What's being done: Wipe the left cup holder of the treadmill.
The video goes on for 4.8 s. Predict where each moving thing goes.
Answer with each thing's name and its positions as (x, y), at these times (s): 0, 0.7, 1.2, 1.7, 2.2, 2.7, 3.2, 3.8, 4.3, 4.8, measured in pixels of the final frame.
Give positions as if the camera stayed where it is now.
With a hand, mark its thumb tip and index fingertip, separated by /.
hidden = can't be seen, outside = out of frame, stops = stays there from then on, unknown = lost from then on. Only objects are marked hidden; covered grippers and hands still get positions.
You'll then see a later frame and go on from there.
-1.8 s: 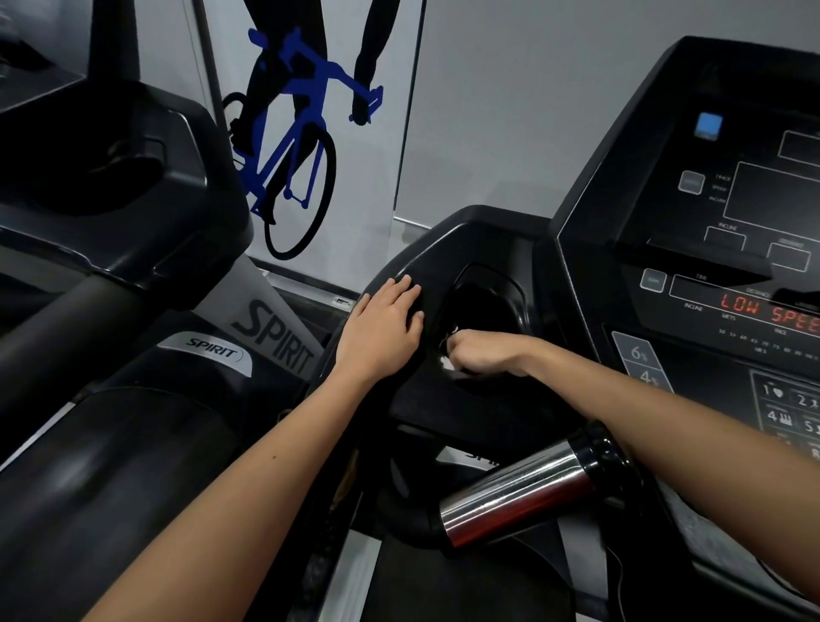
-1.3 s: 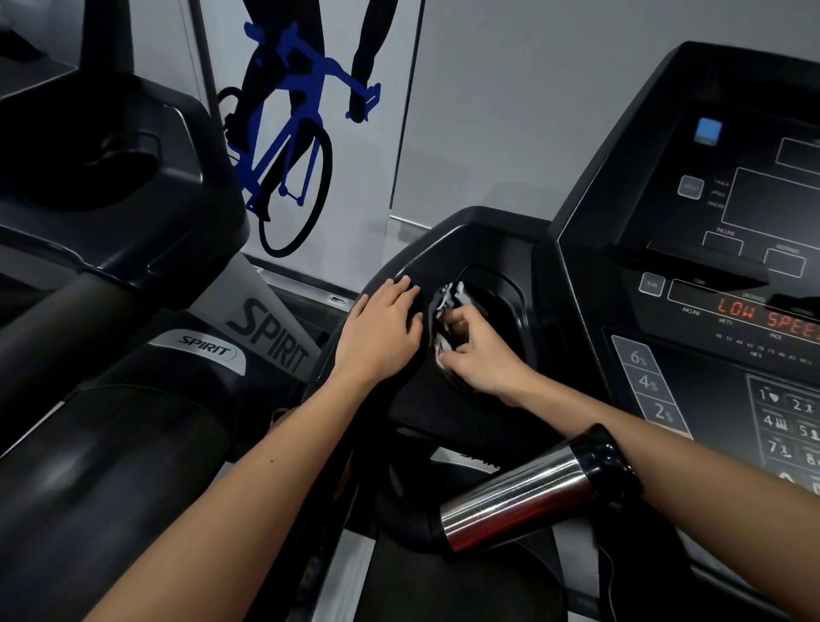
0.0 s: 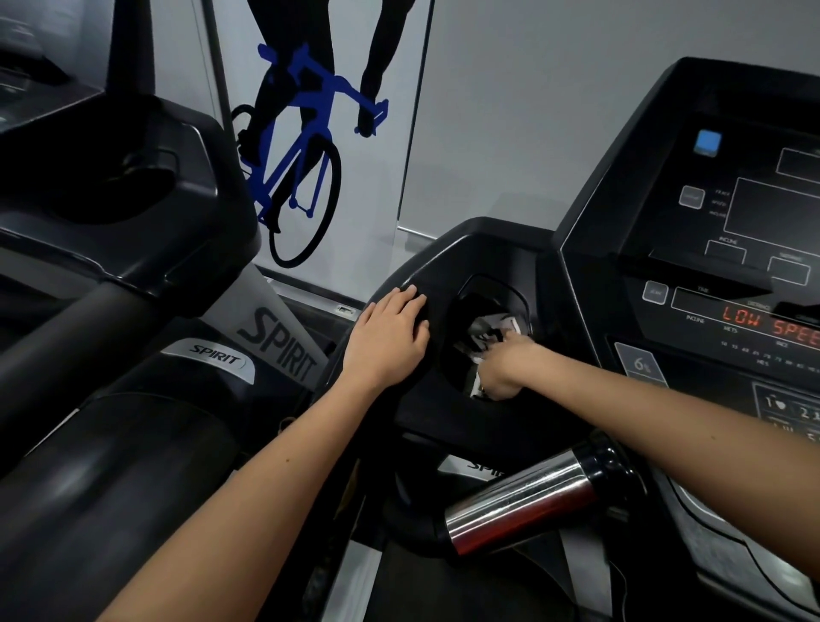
black and white striped towel: (484, 340) (445, 298) (492, 379) (486, 277) (503, 293) (509, 331) (442, 345) (442, 343) (481, 391) (500, 317)
right hand: (488, 381)/(484, 364) (435, 323)/(446, 293) (511, 390)/(512, 381) (503, 316)/(498, 307) (537, 387)/(531, 361) (517, 358)/(513, 350) (440, 359)/(427, 333) (452, 362)/(430, 347) (519, 392)/(478, 394) (525, 346)/(516, 332)

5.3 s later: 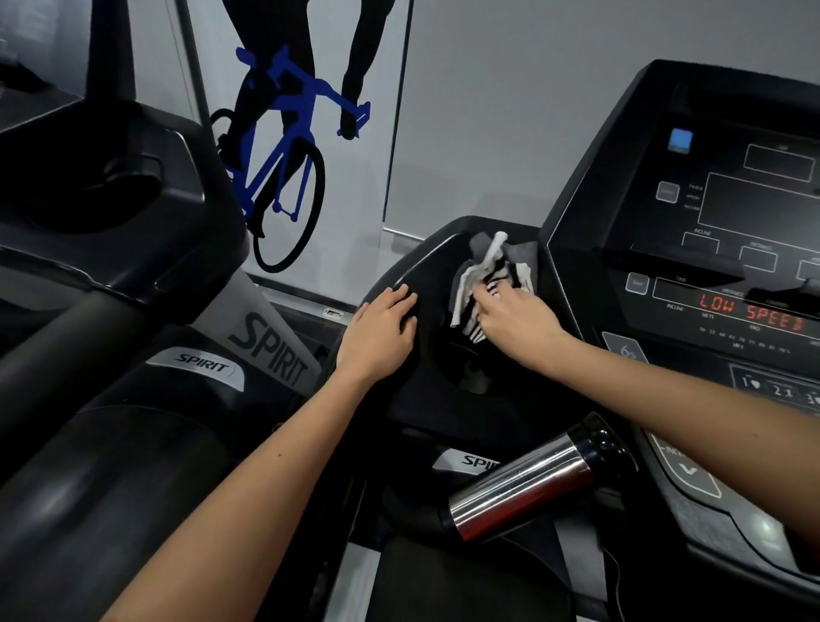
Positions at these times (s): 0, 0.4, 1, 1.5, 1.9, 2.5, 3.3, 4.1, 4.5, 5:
black and white striped towel: (489, 280) (512, 328) (473, 339) (464, 349) (456, 371) (454, 347) (438, 350) (445, 301) (477, 383) (500, 306)
right hand: (532, 355)/(525, 342) (495, 372)/(503, 379) (475, 328)/(486, 332) (470, 373)/(457, 373) (467, 373)/(471, 376) (447, 374)/(465, 360) (424, 350)/(429, 316) (432, 318)/(441, 288) (480, 392)/(445, 379) (526, 331)/(512, 323)

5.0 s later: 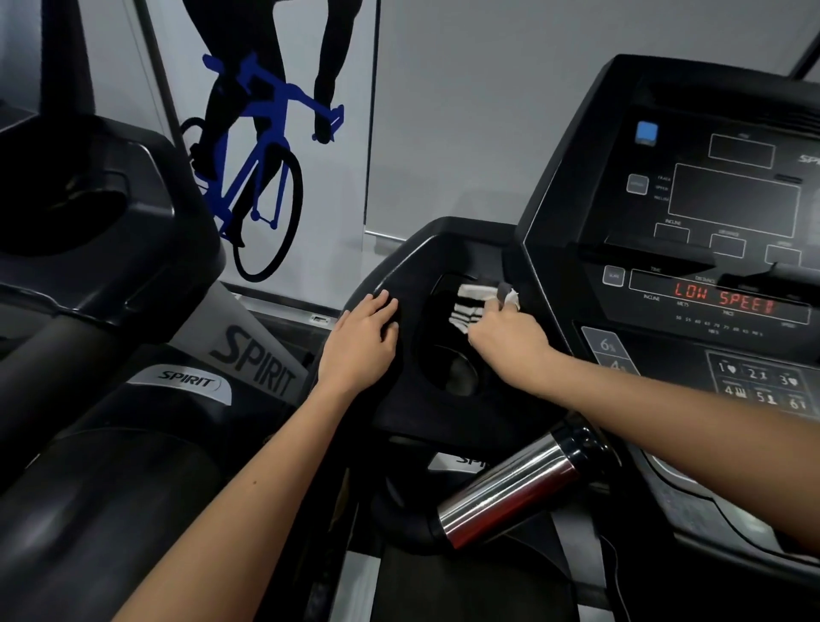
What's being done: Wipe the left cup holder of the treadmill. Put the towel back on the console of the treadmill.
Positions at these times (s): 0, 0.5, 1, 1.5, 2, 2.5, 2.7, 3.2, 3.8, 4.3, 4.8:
black and white striped towel: (480, 305) (429, 285) (478, 370) (415, 292) (467, 300) (457, 294) (473, 259) (621, 151) (718, 160) (673, 174) (665, 173)
left hand: (393, 318)/(394, 291) (392, 319)/(394, 295) (392, 319)/(393, 292) (379, 321)/(394, 299) (380, 320)/(392, 293) (451, 273)/(464, 304) (460, 244)/(476, 248) (600, 113)/(606, 118) (708, 146)/(684, 143) (609, 139)/(616, 113) (664, 204)/(657, 153)
right hand: (507, 330)/(494, 322) (456, 306)/(467, 313) (497, 385)/(478, 380) (418, 319)/(409, 307) (485, 319)/(478, 309) (463, 297)/(458, 283) (490, 265)/(466, 250) (659, 163)/(656, 154) (781, 132)/(779, 121) (735, 148)/(731, 138) (701, 190)/(681, 174)

